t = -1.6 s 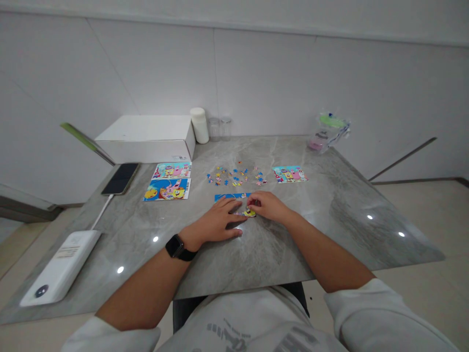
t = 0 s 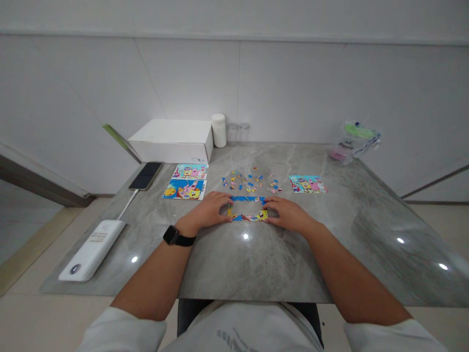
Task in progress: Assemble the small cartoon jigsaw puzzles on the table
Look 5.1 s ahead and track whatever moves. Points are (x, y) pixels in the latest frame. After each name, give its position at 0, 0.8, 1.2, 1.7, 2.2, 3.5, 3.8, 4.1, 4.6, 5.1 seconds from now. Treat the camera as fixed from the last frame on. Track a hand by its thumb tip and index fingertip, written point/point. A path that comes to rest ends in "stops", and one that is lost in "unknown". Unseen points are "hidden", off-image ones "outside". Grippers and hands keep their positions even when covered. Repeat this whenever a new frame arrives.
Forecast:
small yellow and blue jigsaw piece: hidden hidden hidden (252, 186) (263, 175) (260, 178) (258, 176) (254, 178) (254, 180) (254, 185)
left hand: (232, 221)/(234, 206) (238, 209)/(239, 202) (238, 204)/(239, 200) (238, 203)/(239, 200) (238, 203)/(240, 200) (260, 178)/(256, 182) (259, 178)/(254, 181) (254, 177)/(250, 180) (253, 178)/(249, 183) (254, 186)/(251, 190)
right hand: (266, 220)/(261, 211) (270, 198)/(267, 192) (252, 188)/(249, 186) (253, 187)/(249, 186) (264, 178)/(263, 174) (261, 180)/(261, 176) (260, 178)/(259, 171) (253, 184)/(253, 176) (251, 185)/(250, 177) (255, 186)/(255, 187)

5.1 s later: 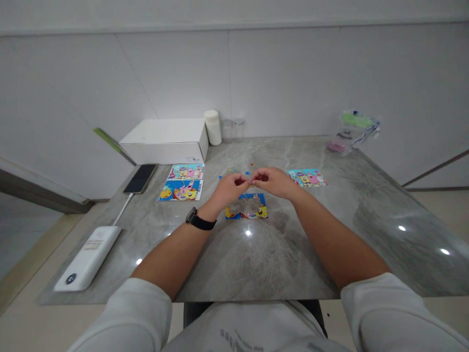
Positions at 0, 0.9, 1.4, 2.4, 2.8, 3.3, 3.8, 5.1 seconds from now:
small yellow and blue jigsaw piece: (251, 182) (255, 207) stops
left hand: (251, 183)/(248, 187) (256, 217)/(244, 212) (254, 217)/(245, 211) (255, 217)/(244, 214) (254, 217)/(245, 214) (249, 210)/(244, 208) (222, 216)/(224, 199) (217, 196)/(219, 188)
right hand: (252, 183)/(252, 184) (258, 207)/(257, 208) (258, 207)/(257, 208) (258, 207)/(257, 207) (260, 208)/(259, 208) (268, 194)/(268, 194) (268, 215)/(261, 195) (292, 174)/(289, 171)

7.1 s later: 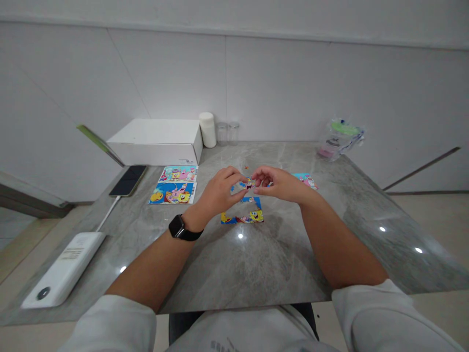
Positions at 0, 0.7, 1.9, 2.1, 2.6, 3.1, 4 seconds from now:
small multicolored jigsaw piece: (249, 184) (249, 186) (253, 205) stops
left hand: (247, 189)/(247, 185) (246, 190)/(247, 185) (245, 213)/(250, 208) stops
right hand: (253, 192)/(252, 182) (253, 191)/(251, 187) (258, 204)/(253, 204) (258, 205)/(254, 205) (257, 204)/(254, 205) (256, 204)/(255, 205) (259, 199)/(254, 197)

